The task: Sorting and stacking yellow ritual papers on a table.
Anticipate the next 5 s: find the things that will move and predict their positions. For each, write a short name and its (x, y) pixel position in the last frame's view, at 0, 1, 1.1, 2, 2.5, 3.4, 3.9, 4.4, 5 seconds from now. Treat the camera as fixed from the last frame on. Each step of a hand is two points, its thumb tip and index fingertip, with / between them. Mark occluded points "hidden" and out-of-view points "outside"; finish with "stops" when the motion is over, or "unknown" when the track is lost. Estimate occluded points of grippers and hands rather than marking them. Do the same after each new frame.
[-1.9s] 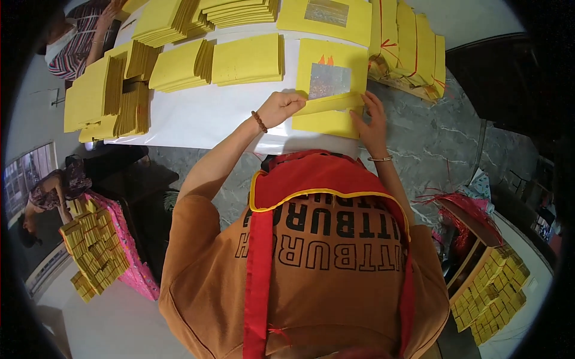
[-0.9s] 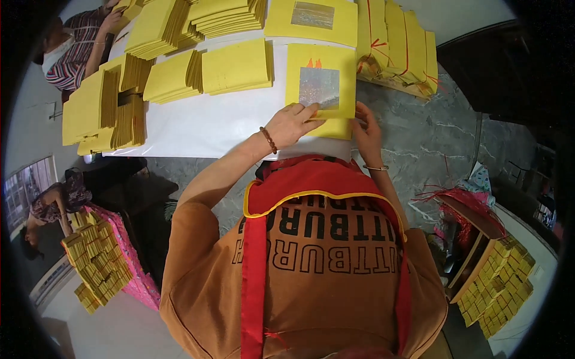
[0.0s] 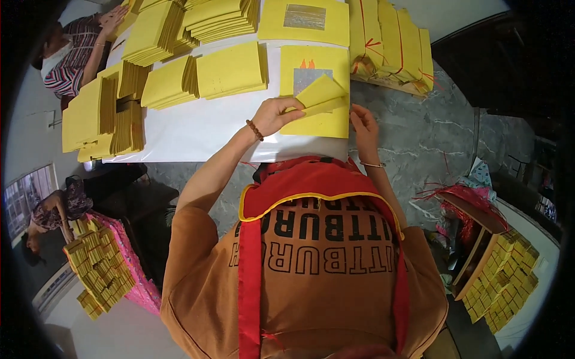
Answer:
bunch of yellow ritual papers with silver foil: (314, 83) (315, 86) (315, 86) (314, 87) (313, 78) (320, 84) (340, 76) (328, 98) (327, 111)
left hand: (302, 115)/(301, 111) (299, 111)/(297, 112) (300, 113)/(298, 113) (305, 132)/(311, 112) (290, 65)/(274, 22) (285, 86)/(285, 71) (276, 64)/(271, 42) (302, 119)/(318, 111) (301, 116)/(298, 111)
right hand: (354, 114)/(351, 107) (335, 112)/(353, 84) (332, 111)/(352, 80) (345, 99)/(356, 86) (361, 110)/(346, 77) (356, 98)/(359, 82) (370, 96)/(370, 87) (341, 136)/(350, 113) (340, 131)/(340, 123)

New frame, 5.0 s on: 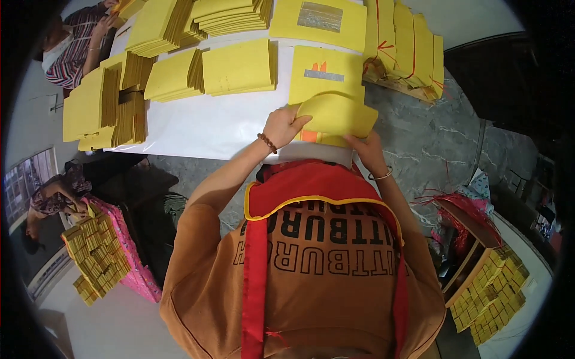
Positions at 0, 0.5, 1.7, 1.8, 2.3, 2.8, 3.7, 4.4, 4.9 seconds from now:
bunch of yellow ritual papers with silver foil: (335, 115) (331, 102) (330, 102) (328, 102) (326, 101) (288, 68) (239, 66) stops
bunch of yellow ritual papers with silver foil: (326, 76) (326, 76) (326, 76) (326, 76) (326, 76) (326, 76) (326, 76) (323, 96) (322, 94)
left hand: (308, 118)/(306, 113) (307, 104)/(295, 105) (335, 136)/(341, 105) (335, 136)/(341, 106) (327, 127)/(338, 104) (275, 83)/(290, 63) (254, 89)/(247, 65) (304, 127)/(302, 123) (299, 118)/(299, 115)
right hand: (346, 137)/(347, 128) (348, 119)/(358, 101) (347, 117)/(356, 101) (344, 120)/(359, 100) (367, 113)/(359, 103) (381, 113)/(379, 103) (356, 104)/(356, 94) (352, 112)/(346, 111) (357, 108)/(347, 108)

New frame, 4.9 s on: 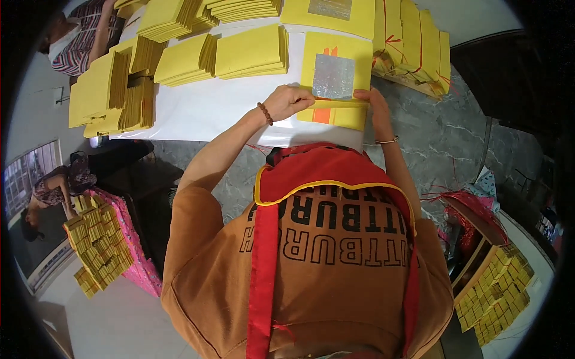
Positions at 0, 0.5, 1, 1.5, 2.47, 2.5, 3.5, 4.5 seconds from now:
bunch of yellow ritual papers with silver foil: (334, 76) (336, 73) (334, 97) (334, 91) (332, 91) (333, 91) (327, 86) (336, 77)
left hand: (310, 103)/(310, 101) (310, 96)/(316, 84) (305, 114)/(309, 108) (309, 92)/(304, 94) (336, 105)/(339, 85) (336, 106)/(339, 85) (327, 112)/(332, 94) (305, 87)/(321, 68)
right hand: (368, 95)/(357, 95) (359, 99)/(355, 92) (357, 130)/(356, 118) (355, 104)/(363, 87) (353, 102)/(363, 87) (353, 102)/(364, 87) (334, 110)/(340, 92) (368, 91)/(373, 75)

